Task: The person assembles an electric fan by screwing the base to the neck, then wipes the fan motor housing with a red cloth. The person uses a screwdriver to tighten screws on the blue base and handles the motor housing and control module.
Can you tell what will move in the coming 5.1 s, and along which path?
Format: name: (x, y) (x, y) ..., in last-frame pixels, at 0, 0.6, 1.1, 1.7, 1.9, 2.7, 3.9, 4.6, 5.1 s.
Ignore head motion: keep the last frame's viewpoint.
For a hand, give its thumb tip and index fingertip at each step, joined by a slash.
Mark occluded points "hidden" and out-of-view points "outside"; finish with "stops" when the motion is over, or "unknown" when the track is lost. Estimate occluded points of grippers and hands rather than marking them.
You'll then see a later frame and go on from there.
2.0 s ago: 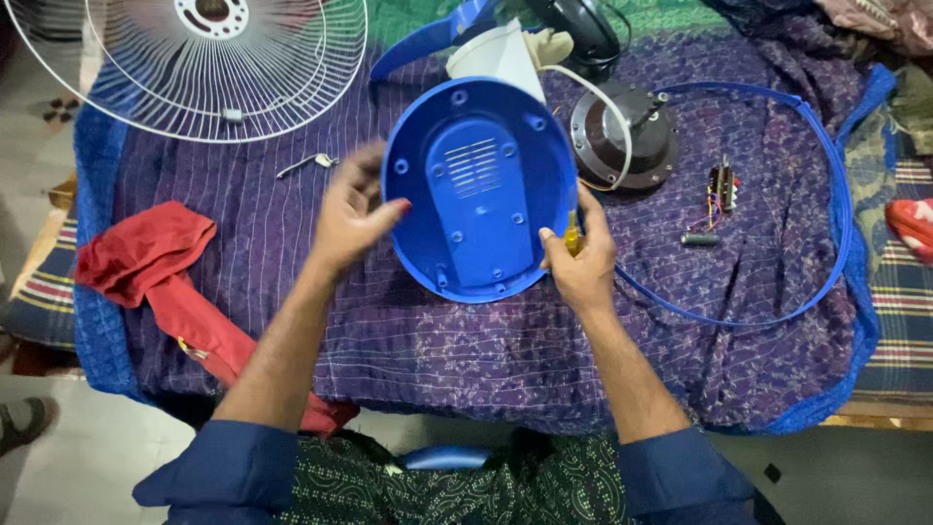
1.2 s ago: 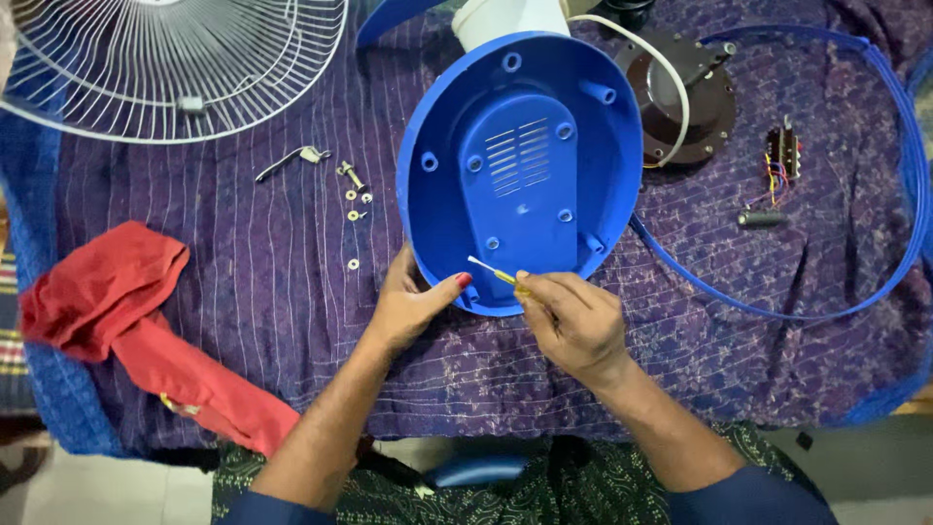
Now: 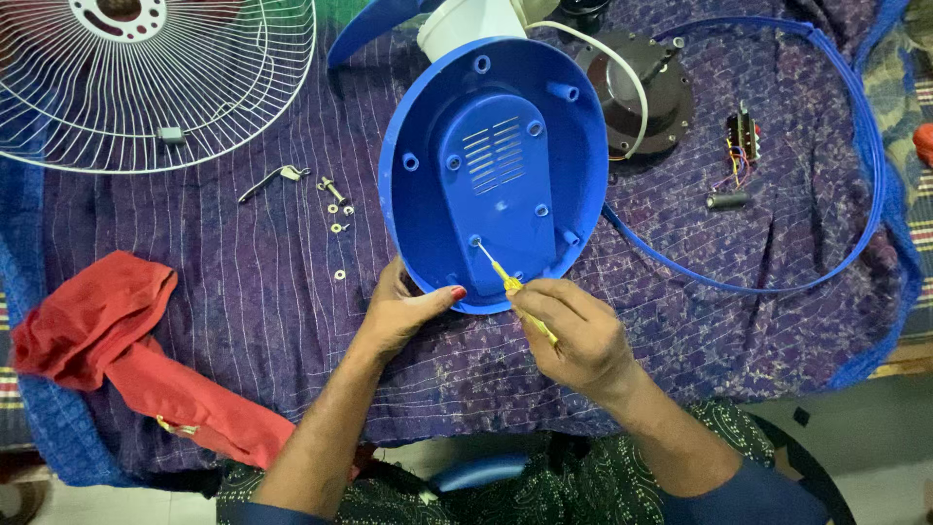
yellow screwdriver: (515, 289) (517, 288) (511, 282) (495, 265) (492, 259) (499, 249) (587, 245) (576, 236) (572, 223)
left hand: (460, 292)/(448, 250) (461, 299)/(447, 246) (459, 298)/(444, 243) (465, 300)/(445, 229) (464, 297)/(448, 235) (461, 286)/(436, 221) (469, 291)/(457, 229) (472, 290)/(460, 236) (472, 291)/(462, 245)
right hand: (519, 308)/(517, 293) (520, 308)/(518, 292) (518, 302)/(516, 288) (530, 308)/(513, 262) (521, 289)/(520, 270) (503, 254)/(506, 269) (595, 269)/(597, 240) (594, 267)/(595, 234) (591, 268)/(598, 251)

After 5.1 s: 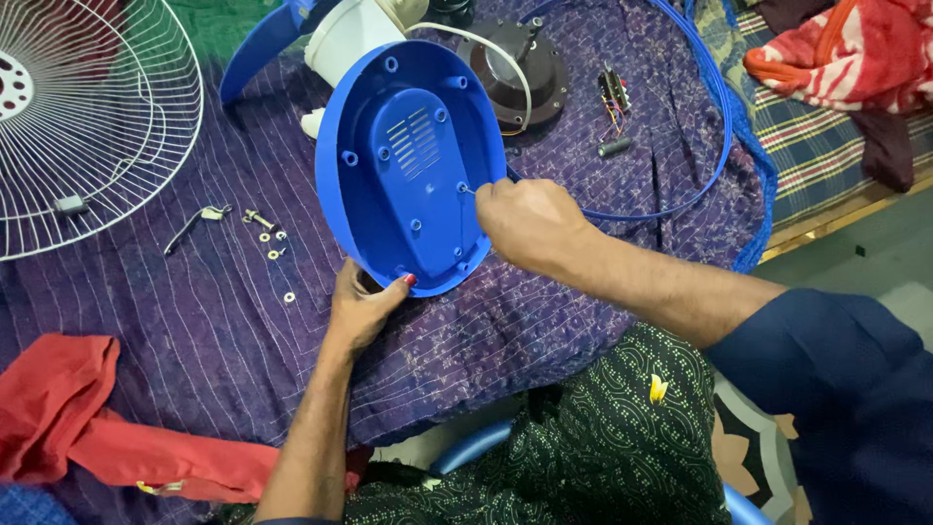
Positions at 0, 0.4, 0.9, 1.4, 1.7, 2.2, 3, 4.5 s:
blue fan base with white neck: (411, 168) (406, 171) (395, 169) (391, 170) (386, 174) (385, 174) (391, 175) (401, 188)
yellow screwdriver: (474, 193) (475, 200) (483, 250) (488, 266) (480, 265) (472, 263) (466, 260) (400, 193)
left hand: (410, 279)/(390, 244) (406, 280)/(385, 245) (402, 277)/(383, 244) (400, 284)/(382, 248) (401, 289)/(382, 249) (401, 288)/(386, 254) (402, 288)/(395, 263) (384, 272)/(364, 235)
right hand: (500, 224)/(502, 209) (479, 207)/(478, 212) (488, 254)/(484, 250) (492, 277)/(485, 255) (491, 280)/(484, 258) (483, 281)/(479, 260) (473, 263)/(467, 276) (412, 205)/(401, 180)

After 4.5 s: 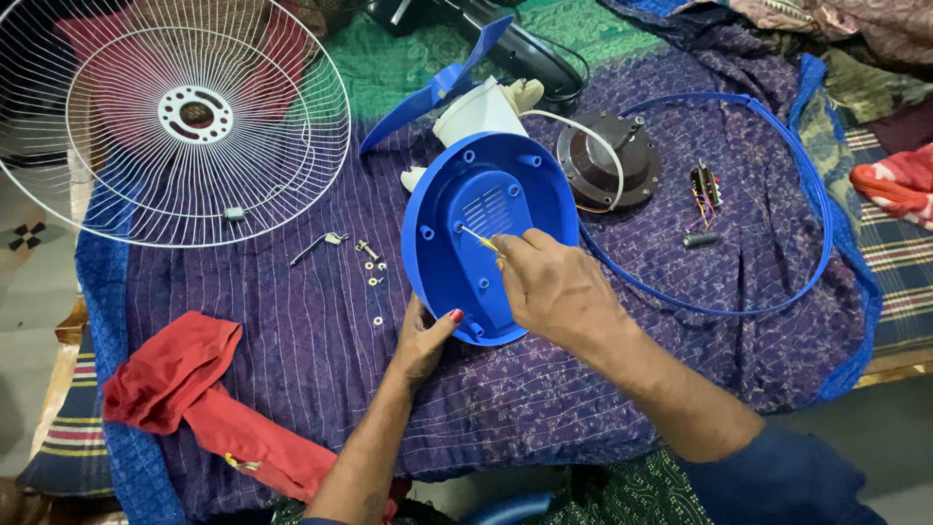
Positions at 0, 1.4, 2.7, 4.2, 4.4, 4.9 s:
yellow screwdriver: (493, 248) (453, 237) (549, 248) (507, 213) (512, 217) (523, 253)
right hand: (501, 260)/(496, 237) (495, 254)/(501, 248) (545, 230)/(547, 209) (521, 204)/(537, 208) (521, 194)/(531, 198) (544, 237)/(540, 236)

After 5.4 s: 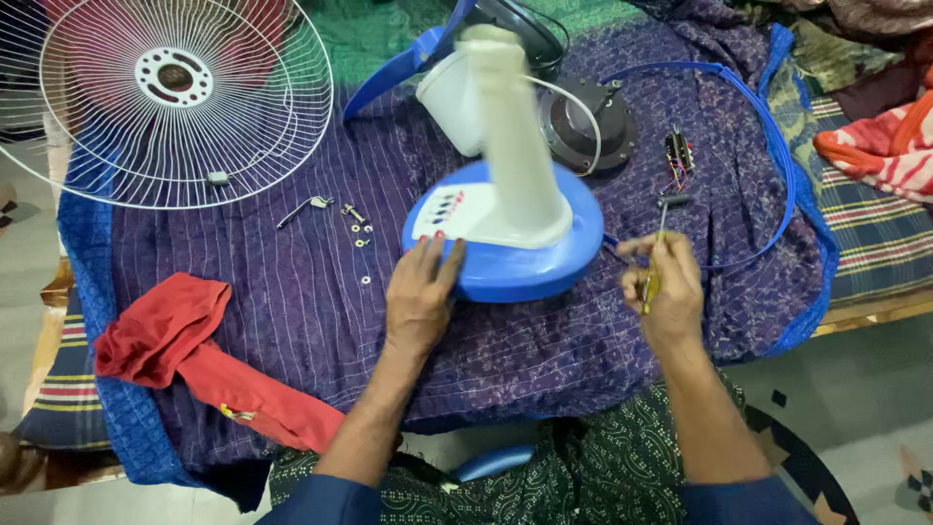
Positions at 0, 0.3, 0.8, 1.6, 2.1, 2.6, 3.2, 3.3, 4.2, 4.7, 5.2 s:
yellow screwdriver: (655, 270) (637, 245) (610, 241) (584, 201) (659, 170) (595, 195) stops
push-button switch module with wires and capacitor: (678, 153) (678, 153) (678, 153) (678, 153) (678, 153) (690, 152) (592, 210) (569, 236) (427, 255) (428, 276) (413, 269)
left hand: (444, 275)/(460, 236) (448, 285)/(475, 248) (444, 278)/(415, 233) (458, 293)/(445, 265) (460, 289)/(454, 259) (461, 284)/(457, 257) (457, 284)/(455, 264) (475, 299)/(466, 264) (407, 265)/(415, 241) (395, 258)/(428, 258) (390, 264)/(411, 249)
right hand: (661, 242)/(645, 244) (586, 253)/(610, 223) (559, 279)/(585, 234) (568, 229)/(588, 202) (623, 209)/(628, 188) (644, 211)/(660, 188) (611, 224)/(621, 205) (601, 247)/(595, 225) (527, 269)/(504, 252) (537, 250)/(506, 264) (528, 284)/(509, 269)

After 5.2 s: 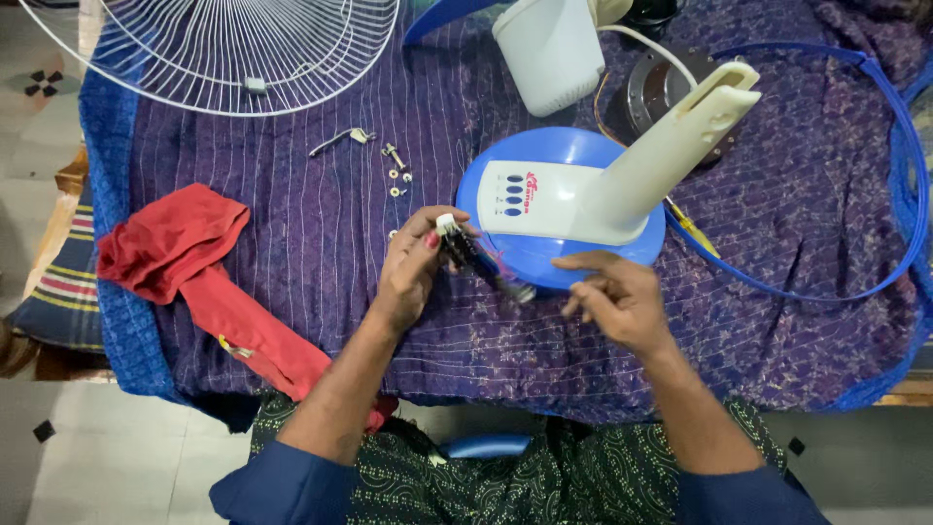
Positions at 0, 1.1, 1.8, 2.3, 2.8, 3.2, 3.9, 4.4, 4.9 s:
blue fan base with white neck: (566, 203) (563, 211) (647, 201) (647, 208) (608, 197) (597, 204) (592, 228) (588, 234) (580, 235)
push-button switch module with wires and capacitor: (461, 245) (439, 247) (448, 258) (464, 244) (465, 248) (475, 256) (465, 256) (471, 265) (476, 272)
left hand: (435, 232)/(461, 217) (396, 242)/(446, 213) (434, 276)/(438, 211) (452, 274)/(444, 208) (456, 279)/(451, 214) (470, 290)/(465, 225) (463, 283)/(464, 225) (468, 292)/(475, 237) (473, 300)/(485, 242)
right hand: (579, 287)/(563, 264) (602, 218)/(653, 177) (687, 204)/(662, 183) (687, 216)/(655, 190) (694, 212)/(709, 181) (678, 221)/(710, 181) (654, 236)/(680, 171) (648, 243)/(667, 176) (632, 242)/(655, 180)

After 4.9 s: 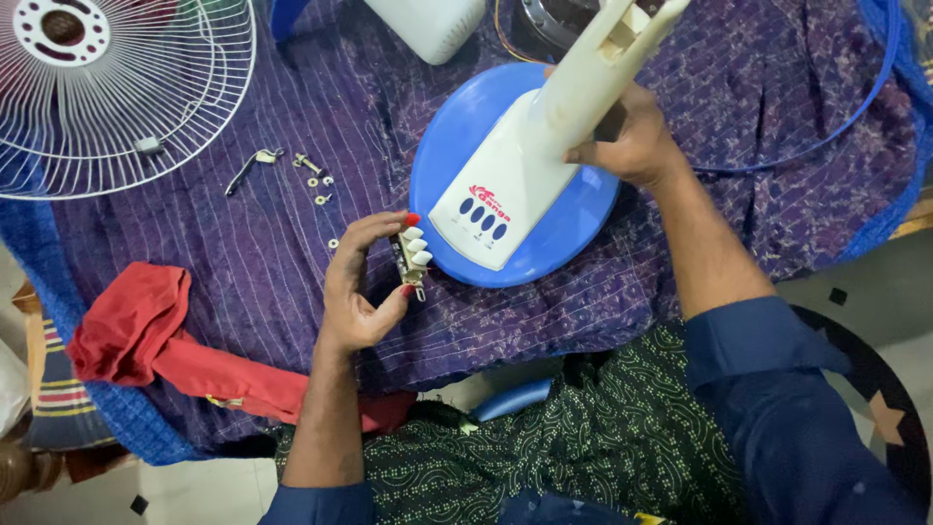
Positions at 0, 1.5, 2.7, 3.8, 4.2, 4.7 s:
blue fan base with white neck: (516, 171) (506, 119) (462, 242) (440, 280) (484, 190) (475, 178)
push-button switch module with wires and capacitor: (413, 254) (392, 264) (422, 382) (400, 326) (395, 315) (113, 235)
left hand: (408, 288)/(395, 226) (399, 289)/(348, 226) (433, 426)/(395, 374) (420, 340)/(391, 297) (396, 324)/(392, 288) (111, 258)/(88, 233)
right hand: (558, 163)/(561, 82) (558, 167)/(563, 137) (553, 250)/(575, 176) (512, 326)/(509, 333) (546, 243)/(524, 235) (490, 283)/(463, 247)

